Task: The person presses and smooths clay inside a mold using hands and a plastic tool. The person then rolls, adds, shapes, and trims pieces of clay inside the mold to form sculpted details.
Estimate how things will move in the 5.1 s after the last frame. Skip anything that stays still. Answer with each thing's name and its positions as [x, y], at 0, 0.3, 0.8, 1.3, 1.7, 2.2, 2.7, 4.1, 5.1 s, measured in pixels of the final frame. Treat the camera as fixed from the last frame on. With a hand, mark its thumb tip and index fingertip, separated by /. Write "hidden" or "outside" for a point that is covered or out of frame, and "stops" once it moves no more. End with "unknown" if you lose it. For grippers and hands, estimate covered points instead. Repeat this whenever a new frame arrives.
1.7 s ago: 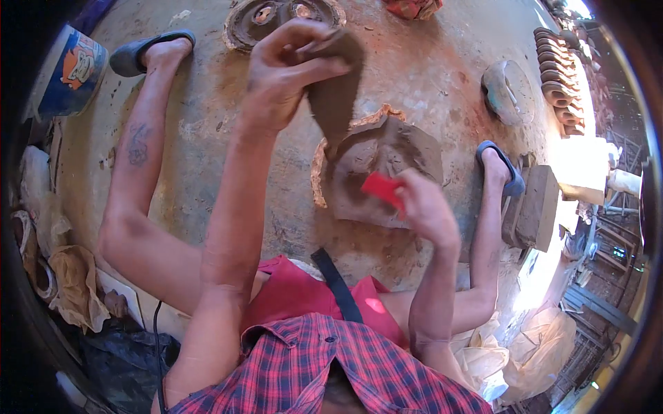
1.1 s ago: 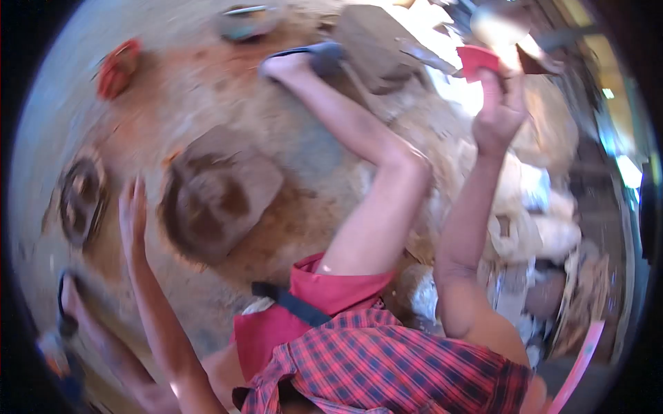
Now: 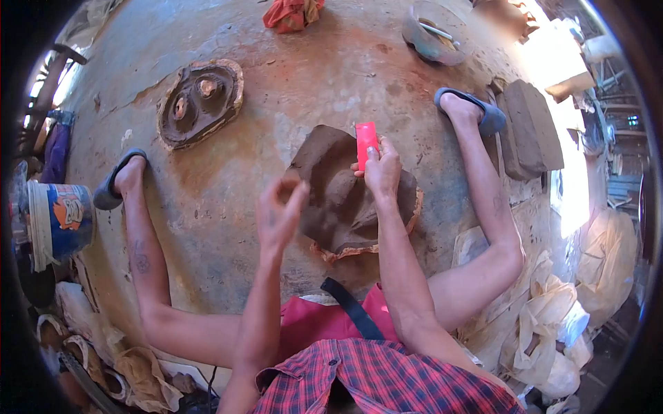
red plastic scraper: [366, 145] [358, 149] [341, 170] [339, 196] [345, 235] [375, 173] [566, 237] [302, 174] [381, 225]
clay-lined mold half: [352, 197] [352, 197] [352, 197] [352, 197] [352, 197] [352, 197] [352, 197] [340, 182] [337, 174]
long flat clay strip: [313, 166] [312, 171] [301, 181] [290, 180] [282, 185] [424, 116] [587, 249] hidden hidden
left hand: [310, 190]/[302, 184] [330, 140]/[325, 125] [314, 141]/[312, 122] [282, 141]/[277, 119] [261, 146]/[252, 122] [405, 144]/[414, 66] [357, 254]/[363, 260] [344, 240]/[337, 239] [345, 257]/[337, 247]
right hand: [372, 146]/[373, 137] [357, 150]/[356, 140] [335, 166]/[327, 157] [334, 197]/[319, 189] [337, 240]/[328, 231] [392, 179]/[382, 164] [570, 248]/[570, 246] [291, 203]/[266, 191] [345, 242]/[341, 235]

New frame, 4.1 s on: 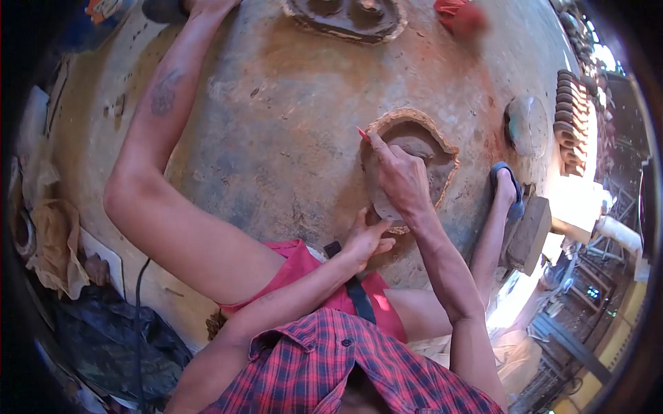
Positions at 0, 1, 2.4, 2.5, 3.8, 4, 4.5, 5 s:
red plastic scraper: [364, 135] [390, 222] [453, 254] stops
hand-rolled piece of clay: hidden [342, 218] [448, 225] [442, 225] [359, 134] [353, 148] [347, 163] [351, 156]
left hand: [386, 219]/[367, 212] [374, 234]/[367, 220] [445, 217]/[452, 192] [434, 226]/[435, 206] [376, 126]/[373, 132] [369, 139]/[367, 142] [362, 151]/[359, 154] [364, 147]/[359, 149]
right hand: [384, 160]/[372, 133] [405, 225]/[399, 216] [441, 239]/[463, 215] [445, 241]/[467, 216] [458, 155]/[462, 150] [449, 144]/[451, 143] [453, 145]/[462, 132] [427, 148]/[441, 129]

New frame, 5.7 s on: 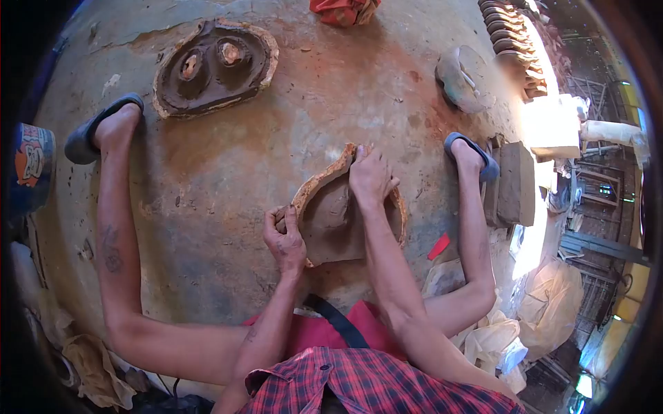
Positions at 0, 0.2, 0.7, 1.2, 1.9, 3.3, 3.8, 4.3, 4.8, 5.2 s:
red plastic scraper: [439, 246] [439, 246] [439, 246] [439, 246] [439, 246] [439, 246] [439, 246] [434, 244] [386, 204] [360, 192]
hand-rolled piece of clay: [280, 220] [281, 221] [280, 219] [282, 210] [285, 201] [275, 206] [312, 240] [278, 227] [313, 222] hidden
left hand: [289, 207]/[286, 210] [289, 207]/[287, 212] [291, 205]/[288, 208] [294, 197]/[290, 200] [297, 190]/[293, 193] [291, 193]/[288, 192] [330, 231]/[329, 225] [279, 210]/[279, 212] [335, 227]/[325, 215] [341, 229]/[326, 205]
right hand: [361, 148]/[371, 153] [359, 148]/[373, 156] [360, 146]/[375, 155] [363, 150]/[364, 126] [371, 166]/[371, 151] [404, 137]/[415, 95] [393, 258]/[411, 221] [433, 243]/[438, 245] [397, 207]/[395, 192] [371, 194]/[366, 182]

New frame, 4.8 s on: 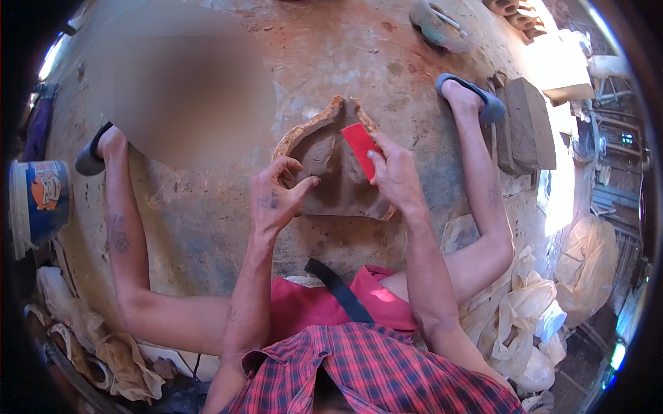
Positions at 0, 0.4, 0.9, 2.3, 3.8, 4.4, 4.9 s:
red plastic scraper: [362, 148] [336, 142] [334, 170] [371, 192] hidden hidden [411, 201]
hand-rolled piece of clay: [287, 178] hidden hidden hidden [428, 200] hidden hidden
left hand: [311, 180]/[299, 170] [320, 182]/[298, 160] [319, 179]/[305, 148] [359, 197]/[366, 159] [377, 251]/[376, 152] [382, 259]/[380, 142] [321, 204]/[352, 135]
right hand: [376, 150]/[371, 135] [349, 143]/[342, 132] [343, 167]/[337, 161] [382, 190]/[377, 180] [405, 247]/[410, 151] [396, 266]/[393, 140] [354, 200]/[366, 125]

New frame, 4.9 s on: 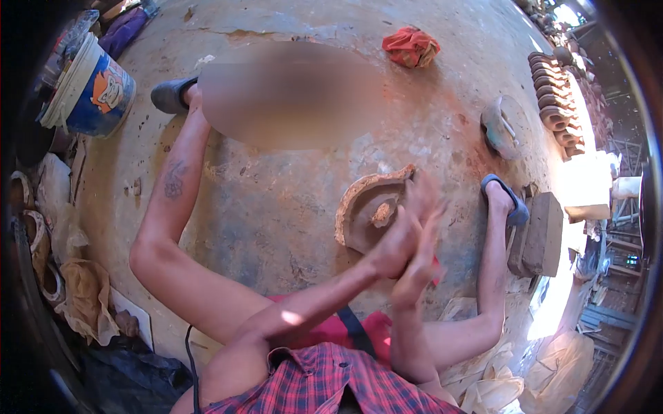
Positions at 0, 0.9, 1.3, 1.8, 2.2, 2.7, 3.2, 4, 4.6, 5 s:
hand-rolled piece of clay: hidden [396, 209] [373, 229] [356, 213] [357, 209] [359, 204] [364, 196] [372, 187] [376, 185] [381, 183]
left hand: [414, 236]/[435, 199] [364, 188]/[361, 159] [351, 249]/[334, 218] [365, 231]/[335, 197] [360, 220]/[336, 198] [361, 213]/[341, 192] [364, 206]/[344, 186] [369, 197]/[354, 176] [373, 191]/[361, 172] [376, 188]/[368, 170]
right hand: [442, 239]/[448, 196] [398, 226]/[398, 205] [381, 232]/[375, 218] [366, 218]/[360, 210] [368, 214]/[361, 201] [372, 205]/[366, 192] [374, 200]/[376, 187] [384, 193]/[380, 179] [386, 192]/[386, 181] [390, 188]/[395, 182]

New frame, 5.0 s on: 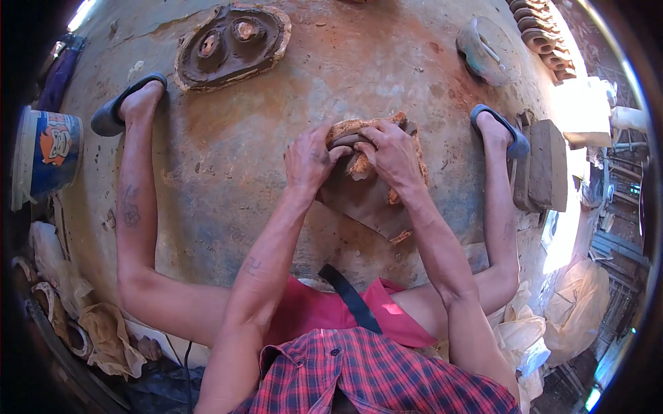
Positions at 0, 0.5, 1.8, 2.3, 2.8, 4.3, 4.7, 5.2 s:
hand-rolled piece of clay: [348, 140] [353, 135] [371, 133] [373, 131] [380, 130] hidden hidden hidden
small clay lump: hidden hidden hidden [421, 135] [439, 173] hidden hidden hidden
left hand: [343, 147]/[329, 128] [351, 143]/[342, 124] [368, 136]/[364, 120] [371, 138]/[363, 120] [388, 140]/[367, 125] [326, 147]/[346, 133] [469, 238]/[470, 168] [489, 275]/[496, 195]
right hand: [360, 144]/[363, 135] [365, 141]/[364, 135] [379, 139]/[385, 129] [410, 139]/[416, 134] [430, 166]/[432, 165] [375, 210]/[379, 177] [461, 247]/[467, 189] [484, 310]/[503, 219]

